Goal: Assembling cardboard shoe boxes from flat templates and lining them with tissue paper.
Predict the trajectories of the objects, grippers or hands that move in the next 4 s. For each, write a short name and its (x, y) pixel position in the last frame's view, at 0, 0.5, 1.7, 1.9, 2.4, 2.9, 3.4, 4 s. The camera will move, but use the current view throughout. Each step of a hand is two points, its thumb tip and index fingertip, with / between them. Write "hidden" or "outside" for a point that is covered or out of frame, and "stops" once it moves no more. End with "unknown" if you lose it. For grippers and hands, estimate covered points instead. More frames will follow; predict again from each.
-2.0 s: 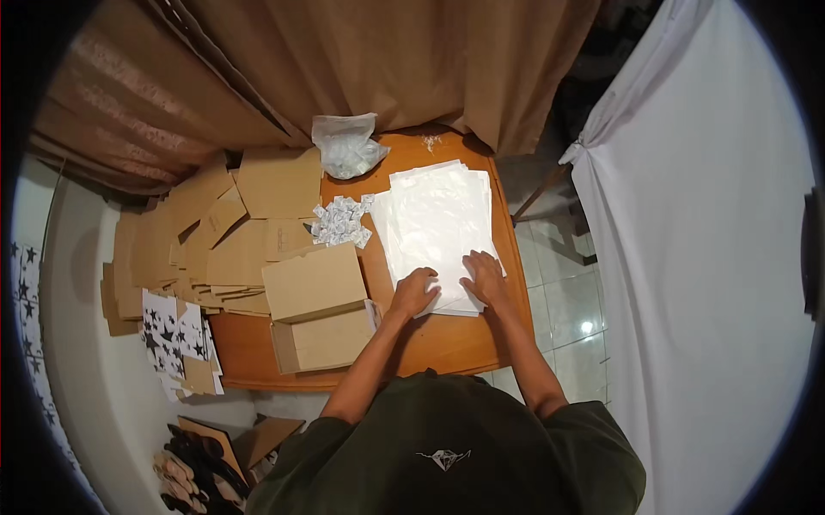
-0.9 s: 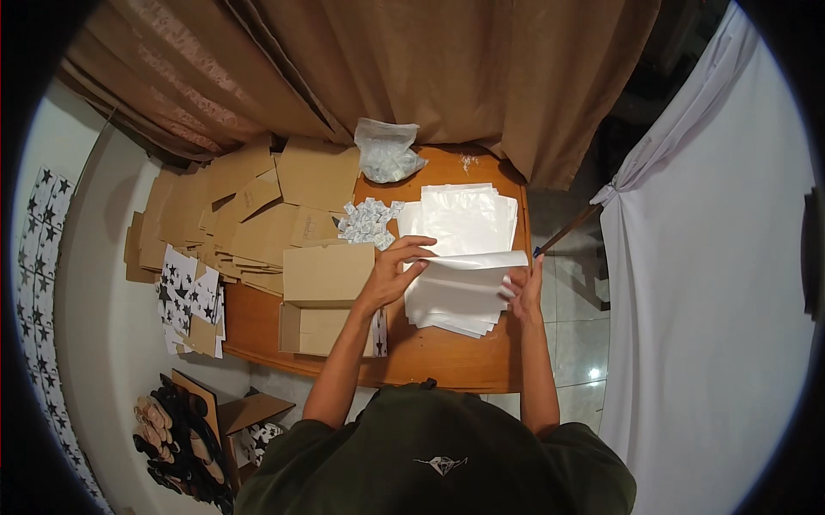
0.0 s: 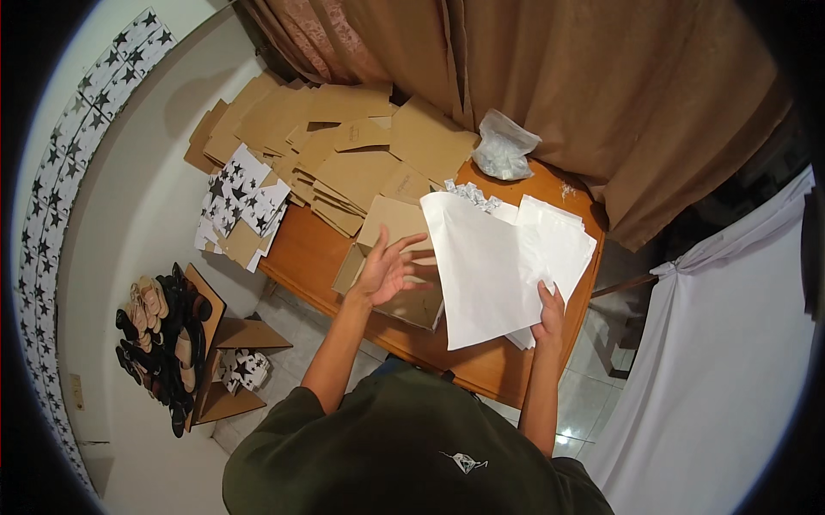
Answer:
white tissue paper sheet: (483, 268) (461, 273) (411, 273) (407, 270) (411, 283) stops
left hand: (380, 223)/(426, 236) (329, 225)/(378, 240) (344, 251)/(345, 238) (342, 249)/(344, 235) (346, 264)/(350, 258) (351, 266)/(351, 248) (370, 276)/(381, 259) (385, 300)/(397, 265)
right hand: (540, 281)/(538, 272) (495, 278)/(497, 274) (474, 309)/(480, 311) (472, 309)/(476, 312) (472, 321)/(476, 325) (463, 310)/(488, 304) (423, 303)/(430, 277) unknown

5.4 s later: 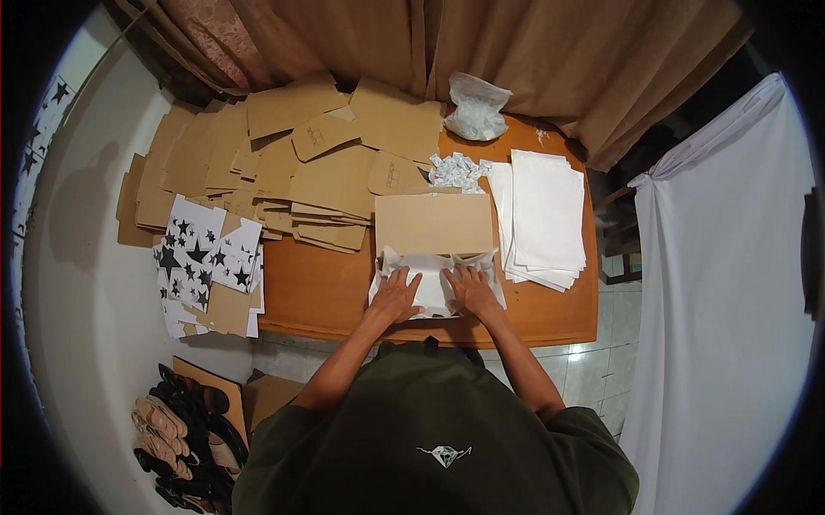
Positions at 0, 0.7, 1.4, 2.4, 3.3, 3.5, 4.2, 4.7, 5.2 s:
star-patterned cardboard shoe box: (434, 257) (434, 257) (391, 258) stops
white tissue paper sheet: (436, 283) (433, 289) (396, 288) (404, 291) stops
small white silica gel packet: hidden hidden hidden hidden (467, 209) (467, 212) (468, 215) (436, 254) (398, 281)
left hand: (421, 313)/(418, 274) (405, 311)/(423, 270) (373, 313)/(380, 274) (468, 216)/(462, 206) (467, 214)/(462, 207) (467, 214)/(462, 208) (462, 230)/(463, 222) (423, 255)/(422, 249) (393, 286)/(391, 280)
right hand: (448, 305)/(446, 268) (454, 293)/(439, 268) (422, 303)/(401, 264) (476, 221)/(480, 214) (468, 211)/(475, 202) (468, 212)/(475, 204) (479, 216)/(481, 219) (443, 248)/(442, 245) (401, 278)/(400, 273)

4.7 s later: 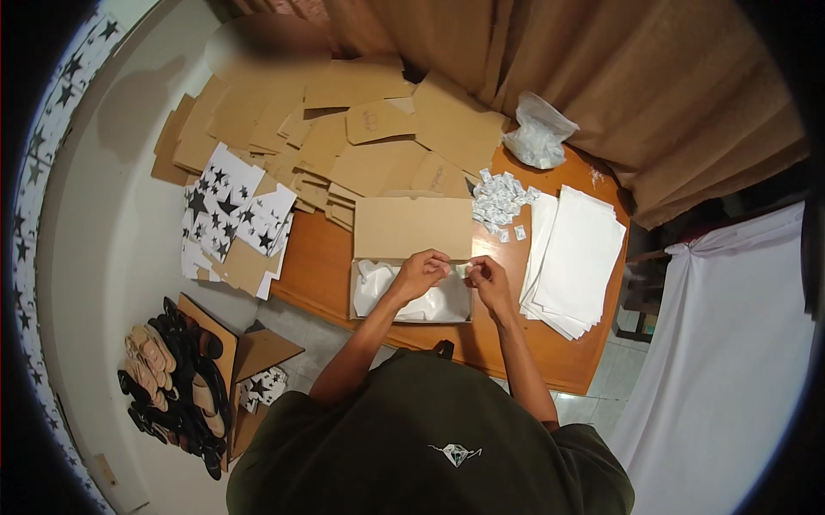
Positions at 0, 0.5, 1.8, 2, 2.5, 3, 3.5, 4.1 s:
small white silica gel packet: (460, 270) (417, 285) hidden hidden (417, 289) stops
left hand: (448, 270)/(448, 263) (410, 290)/(410, 284) (366, 288)/(363, 268) (366, 289)/(362, 270) (365, 288)/(362, 272) (400, 321)/(402, 315) (446, 300)/(457, 275) (448, 314)/(470, 286)
right hand: (469, 267)/(469, 264) (420, 284)/(420, 279) (365, 301)/(368, 276) (373, 303)/(372, 282) (397, 314)/(401, 311) (409, 315)/(411, 299) (474, 303)/(486, 282) (466, 307)/(473, 289)

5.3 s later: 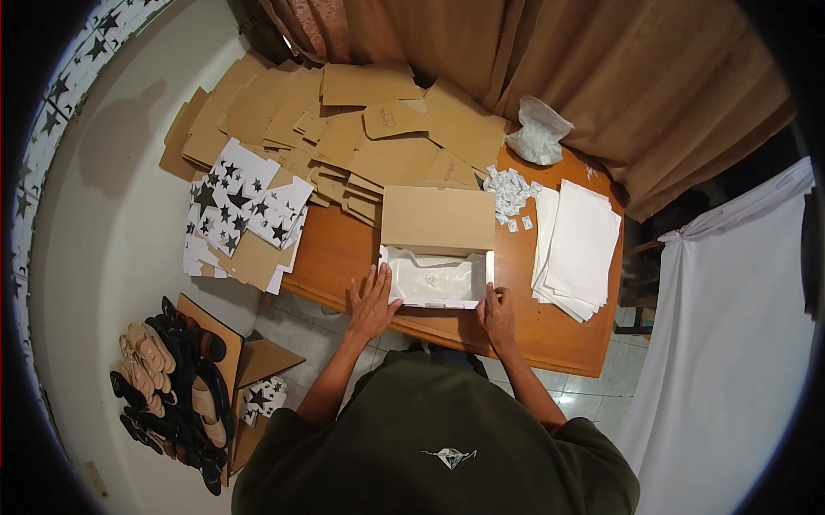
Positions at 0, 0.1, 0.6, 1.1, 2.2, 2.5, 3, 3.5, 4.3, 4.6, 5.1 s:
star-patterned cardboard shoe box: (437, 251) (438, 250) (437, 246) (440, 248) (440, 259) (439, 272) stops
left hand: (399, 300)/(388, 270) (398, 298)/(389, 270) (397, 247)/(384, 222) (425, 210)/(426, 173) (427, 229)/(424, 218) (425, 264)/(422, 255) (420, 295)/(428, 281) (416, 297)/(428, 288) (420, 300)/(425, 293) stops
right hand: (483, 300)/(490, 282) (483, 300)/(490, 281) (486, 260)/(496, 244) (451, 219)/(467, 183) (464, 229)/(469, 220) (465, 264)/(469, 257) (456, 295)/(457, 282) (453, 300)/(449, 291) (444, 311)/(437, 300) stops

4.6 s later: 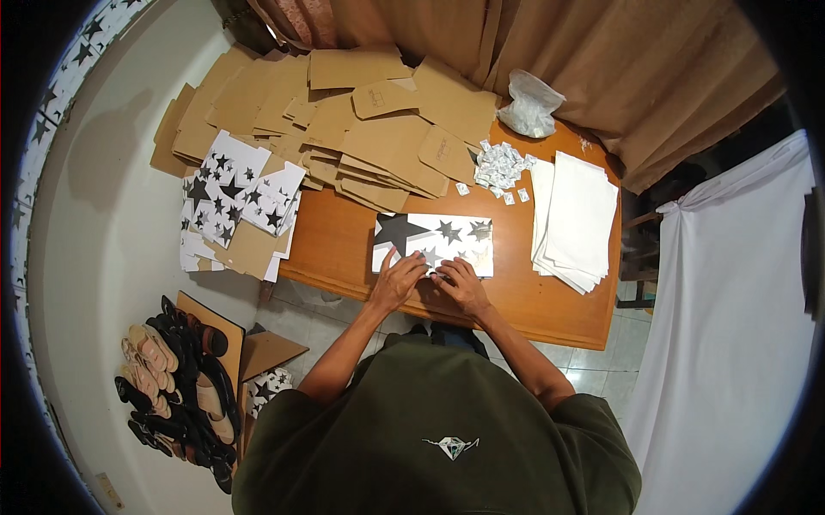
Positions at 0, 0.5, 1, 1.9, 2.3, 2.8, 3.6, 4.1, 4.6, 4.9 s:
star-patterned cardboard shoe box: (433, 246) (433, 247) (433, 246) (429, 248) (430, 278) (326, 461) outside outside hidden hidden
left hand: (419, 277)/(423, 271) (424, 280)/(424, 274) (423, 279)/(425, 271) (486, 294)/(452, 275) (454, 316)/(404, 312) (377, 453)/(333, 478) outside outside unknown
right hand: (441, 288)/(434, 275) (442, 289)/(437, 277) (441, 287)/(440, 271) (484, 232)/(475, 223) (469, 293)/(458, 253) (374, 419)/(333, 396) outside outside unknown

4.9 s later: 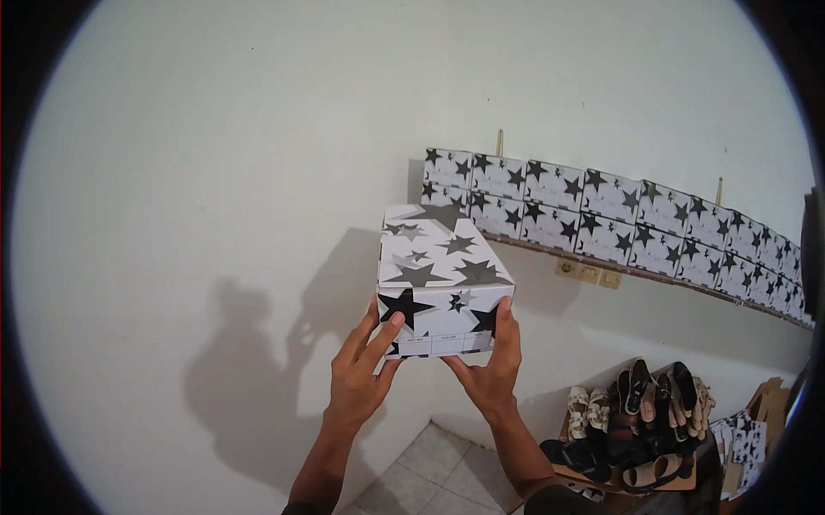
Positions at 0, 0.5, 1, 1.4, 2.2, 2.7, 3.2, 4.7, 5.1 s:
star-patterned cardboard shoe box: (445, 281) (436, 167) (453, 124) (454, 124) (450, 130) (450, 131) (431, 136) hidden hidden
left hand: (399, 357)/(398, 316) (396, 207)/(392, 160) (431, 147)/(427, 114) (437, 144)/(434, 114) (441, 151)/(436, 124) (441, 143)/(436, 125) (421, 177)/(412, 157) (663, 506)/(669, 497) (706, 488)/(709, 483)
right hand: (437, 354)/(502, 299) (439, 212)/(492, 158) (455, 148)/(487, 108) (459, 145)/(485, 111) (461, 149)/(476, 120) (464, 148)/(478, 131) (454, 193)/(473, 166) unknown

